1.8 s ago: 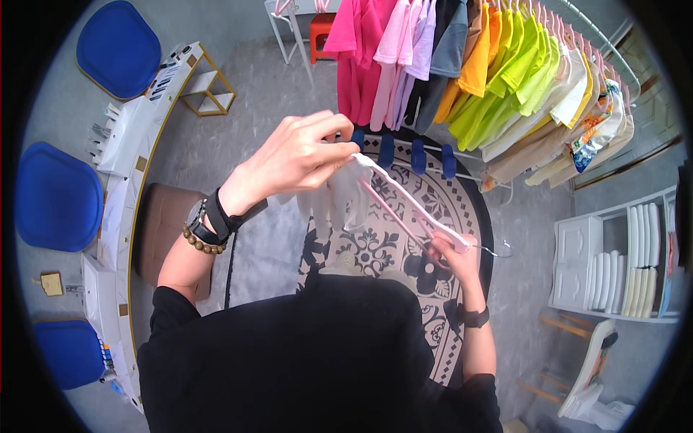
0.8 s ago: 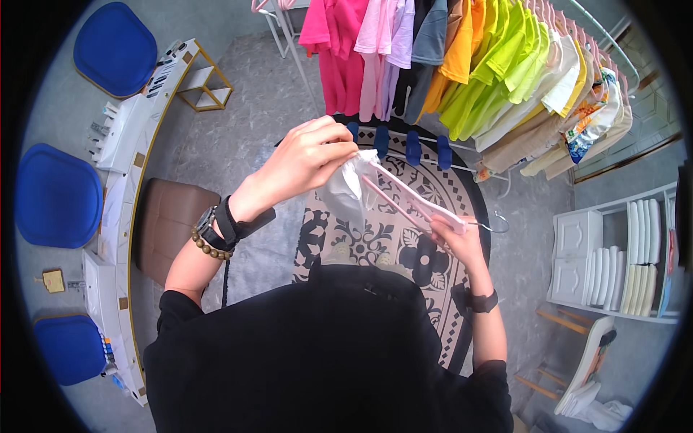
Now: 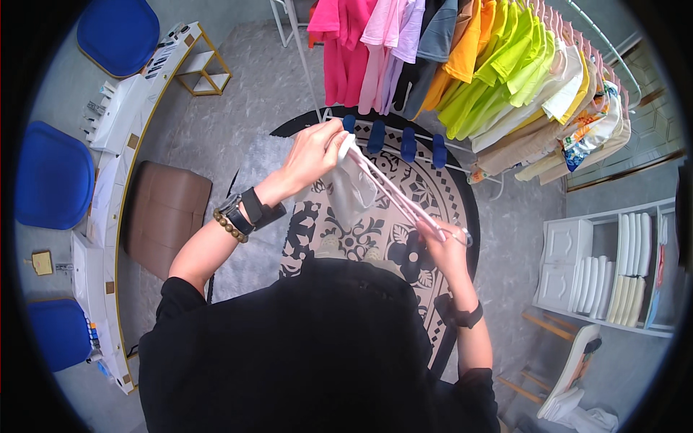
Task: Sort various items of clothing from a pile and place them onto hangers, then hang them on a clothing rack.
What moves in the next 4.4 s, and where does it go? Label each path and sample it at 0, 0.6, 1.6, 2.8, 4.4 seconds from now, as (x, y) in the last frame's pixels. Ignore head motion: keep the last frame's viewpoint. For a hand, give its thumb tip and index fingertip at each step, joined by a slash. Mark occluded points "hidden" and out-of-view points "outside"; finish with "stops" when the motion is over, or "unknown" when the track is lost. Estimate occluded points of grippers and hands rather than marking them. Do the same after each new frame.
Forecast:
white T-shirt with 1997 print: (349, 189) (335, 173) (324, 196) (309, 187) (341, 200)
pink plastic hanger: (414, 211) (406, 216) (407, 217) (397, 221) (397, 199)
left hand: (342, 135)/(337, 135) (327, 120)/(323, 123) (323, 159)/(317, 155) (300, 160)/(292, 156) (328, 166)/(327, 162)
right hand: (420, 227)/(418, 226) (409, 230)/(406, 226) (408, 228)/(404, 227) (404, 231)/(401, 234) (400, 210)/(399, 210)

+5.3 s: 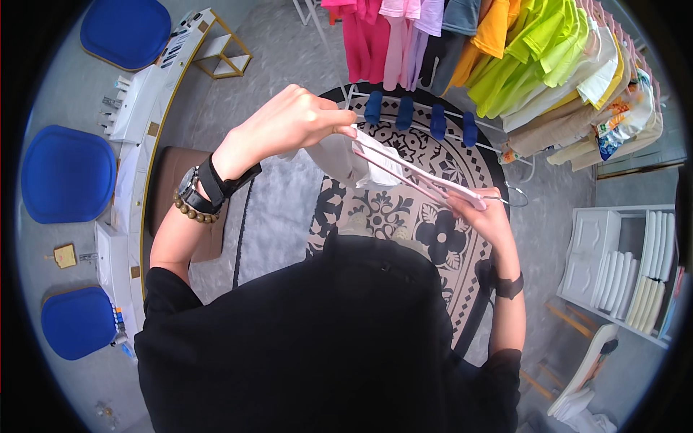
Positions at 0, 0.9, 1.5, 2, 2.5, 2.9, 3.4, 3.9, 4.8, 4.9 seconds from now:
white T-shirt with 1997 print: (352, 162) (350, 177) (351, 180) (336, 185) (365, 132) (364, 118) (393, 118) (390, 125) (403, 107) (400, 110)
pink plastic hanger: (442, 189) (434, 181) (425, 188) (416, 181) (422, 180) (432, 174) (453, 180) (464, 182) (471, 168) (471, 172)
left hand: (347, 135)/(343, 121) (360, 143)/(354, 136) (364, 149)/(353, 141) (359, 144)/(361, 143) (362, 145)/(345, 99) (330, 130)/(323, 123) (348, 116)/(347, 125) (321, 86)/(336, 98) (350, 93)/(363, 94) (343, 87)/(361, 84)
right hand: (451, 199)/(448, 195) (434, 192)/(435, 195) (433, 197)/(431, 192) (416, 189)/(415, 186) (413, 181)/(409, 181) (426, 177)/(420, 175) (450, 183)/(444, 182) (461, 188)/(456, 190) (468, 172)/(463, 171) (467, 176)/(462, 175)

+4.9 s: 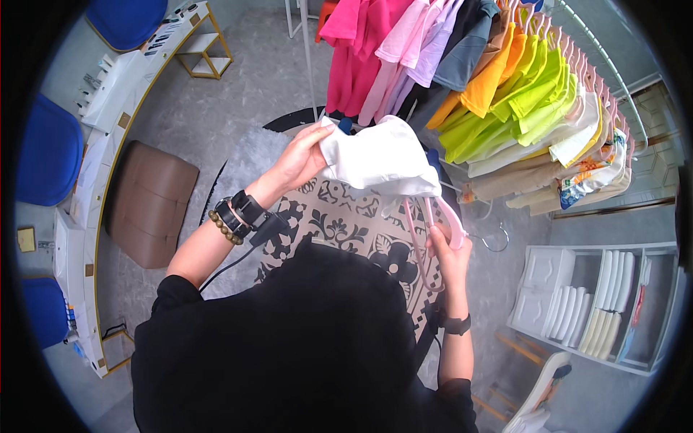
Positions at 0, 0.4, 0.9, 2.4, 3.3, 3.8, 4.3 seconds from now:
white T-shirt with 1997 print: (381, 160) (382, 180) (376, 170) (353, 223) (374, 236) (394, 245) (401, 228)
pink plastic hanger: (437, 224) (431, 237) (438, 254) (453, 224) (380, 199) (370, 195) (415, 197)
left hand: (331, 129)/(348, 127) (355, 192)/(368, 187) (356, 184)/(369, 138) (405, 194)/(407, 186) (322, 172)/(330, 168) (323, 164)/(334, 162) (361, 175)/(364, 171)
right hand: (433, 228)/(429, 225) (427, 242)/(423, 239) (433, 258)/(428, 254) (401, 259)/(407, 243) (444, 265)/(449, 263) (469, 275)/(475, 278) (477, 242)/(486, 238)

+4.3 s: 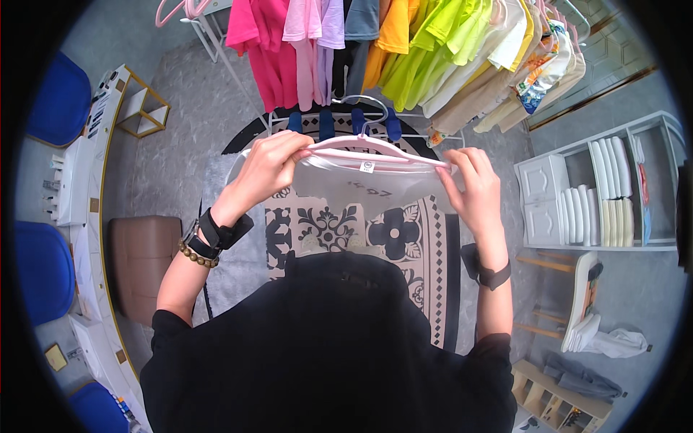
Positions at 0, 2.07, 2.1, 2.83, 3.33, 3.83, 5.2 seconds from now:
white T-shirt with 1997 print: (363, 184) (360, 177) (361, 177) (350, 176) (401, 173) (528, 159) (492, 28)
pink plastic hanger: (364, 149) (347, 138) (348, 135) (344, 141) (448, 115) (560, 103) outside
left hand: (306, 151)/(307, 146) (340, 135)/(347, 124) (337, 132)/(344, 122) (334, 127)/(336, 119) (315, 119)/(324, 98) (454, 83)/(467, 66) (494, 45)/(485, 27)
right hand: (445, 168)/(452, 161) (438, 179)/(443, 171) (444, 182)/(448, 176) (421, 200)/(424, 202) (496, 208)/(484, 208) (590, 193)/(579, 177) (513, 13)/(509, 11)

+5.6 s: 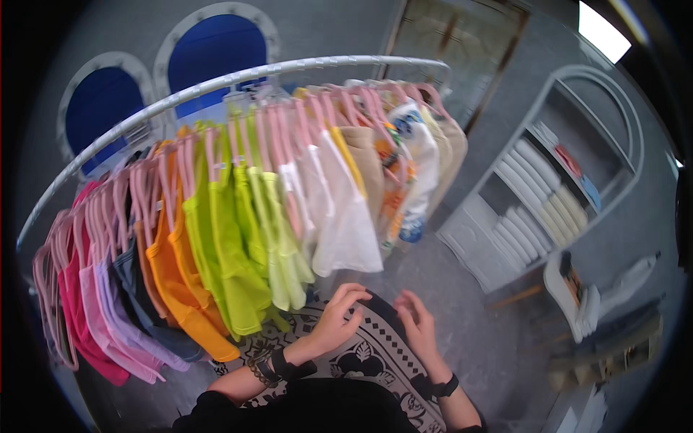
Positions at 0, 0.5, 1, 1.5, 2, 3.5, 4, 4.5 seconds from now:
left hand: (361, 308)/(368, 297) (444, 420)/(445, 423) outside unknown
right hand: (401, 311)/(404, 294) outside outside unknown

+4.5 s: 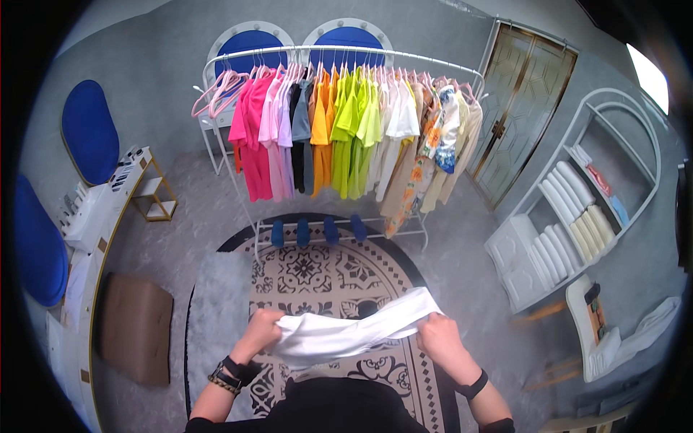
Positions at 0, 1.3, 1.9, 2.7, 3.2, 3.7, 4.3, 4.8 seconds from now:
white T-shirt with small print: (352, 333) (263, 180) (237, 166) (184, 196) (193, 199) (225, 171) (248, 183) (241, 184)
pink plastic hanger: hidden hidden hidden (238, 80) (261, 95) (286, 194) (303, 219) (286, 218)
left hand: (283, 324)/(283, 322) (250, 180)/(249, 175) (206, 150)/(206, 150) (177, 177)/(174, 180) (198, 172)/(198, 173) (226, 153)/(230, 150) (248, 154)/(253, 151) (237, 156)/(239, 154)
right hand: (421, 332)/(424, 331) (254, 165)/(262, 163) (265, 155)/(273, 150) (234, 99)/(235, 101) (252, 135)/(256, 133) (294, 199)/(292, 201) (304, 224)/(303, 229) (285, 219)/(284, 222)

